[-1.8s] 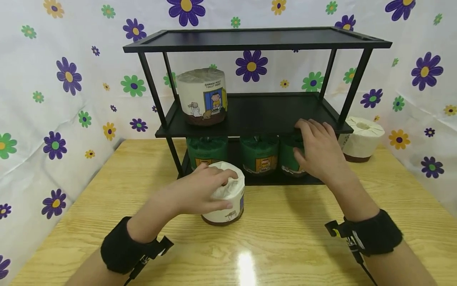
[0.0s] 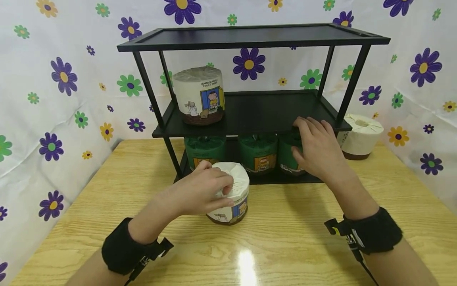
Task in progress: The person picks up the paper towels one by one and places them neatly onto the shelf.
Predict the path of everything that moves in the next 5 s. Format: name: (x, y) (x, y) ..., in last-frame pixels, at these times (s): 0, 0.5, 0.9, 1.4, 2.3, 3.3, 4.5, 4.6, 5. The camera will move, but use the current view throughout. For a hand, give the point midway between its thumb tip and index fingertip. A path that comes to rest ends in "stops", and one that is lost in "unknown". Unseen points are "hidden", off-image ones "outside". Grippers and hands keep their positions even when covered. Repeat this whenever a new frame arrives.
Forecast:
white wrapped paper roll with cartoon print: (228, 194) (228, 195) (229, 195) (226, 194) (226, 194) (227, 195) (277, 129) (281, 122) (290, 112)
left hand: (221, 196) (218, 196) (214, 192) (199, 166) (177, 141) (177, 144) unknown

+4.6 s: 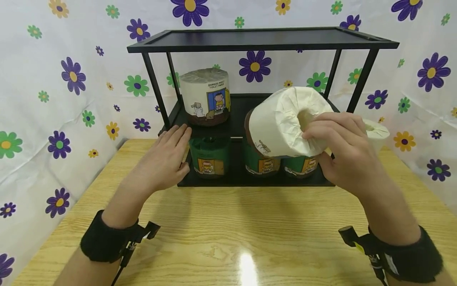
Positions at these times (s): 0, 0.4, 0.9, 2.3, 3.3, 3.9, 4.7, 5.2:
white wrapped paper roll with cartoon print: (288, 124) (296, 114) (289, 110) (271, 99) (264, 97) stops
white wrapped paper roll with cartoon print: (373, 137) (373, 137) (373, 137) (373, 137) (373, 137) (373, 137) (361, 140) (363, 142)
right hand: (297, 140) (293, 131) (286, 125) (272, 137) (320, 109) (370, 116) (343, 141) (348, 146)

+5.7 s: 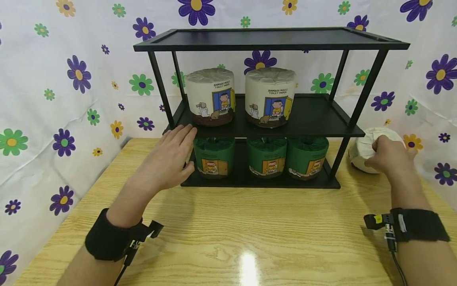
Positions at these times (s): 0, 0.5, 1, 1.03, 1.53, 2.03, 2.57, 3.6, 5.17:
white wrapped paper roll with cartoon print: (374, 150) (376, 171) (373, 188) (373, 188) (365, 196) (349, 197) (324, 200) (290, 199) (292, 200)
right hand: (355, 157) (356, 168) (343, 172) (342, 172) (330, 173) (318, 178) (300, 186) (291, 185) (271, 172)

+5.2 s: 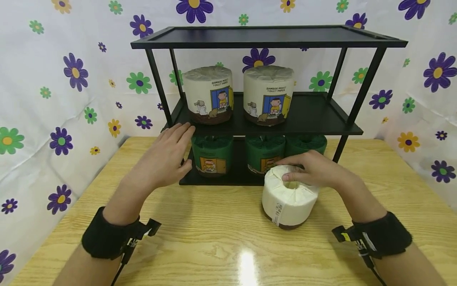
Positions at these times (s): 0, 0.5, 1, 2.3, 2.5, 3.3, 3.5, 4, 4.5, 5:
right hand: (270, 170) (271, 172) (275, 176) (278, 178) (278, 177) (273, 175) stops

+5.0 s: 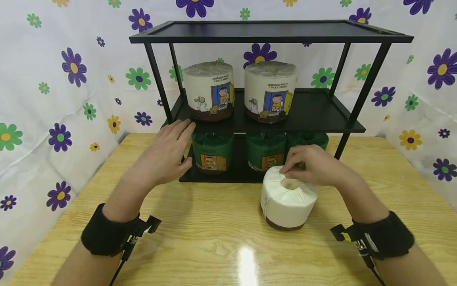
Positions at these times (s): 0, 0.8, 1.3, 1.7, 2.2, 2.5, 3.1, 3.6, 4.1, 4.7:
white wrapped paper roll with cartoon print: (288, 198) (285, 198) (277, 198) (278, 197) (278, 198) (278, 198) (277, 198) (273, 195) (270, 193) (270, 193)
right hand: (273, 174) (273, 176) (272, 175) (276, 174) (283, 178) (282, 182) (282, 188) (276, 189) (271, 188) (270, 188)

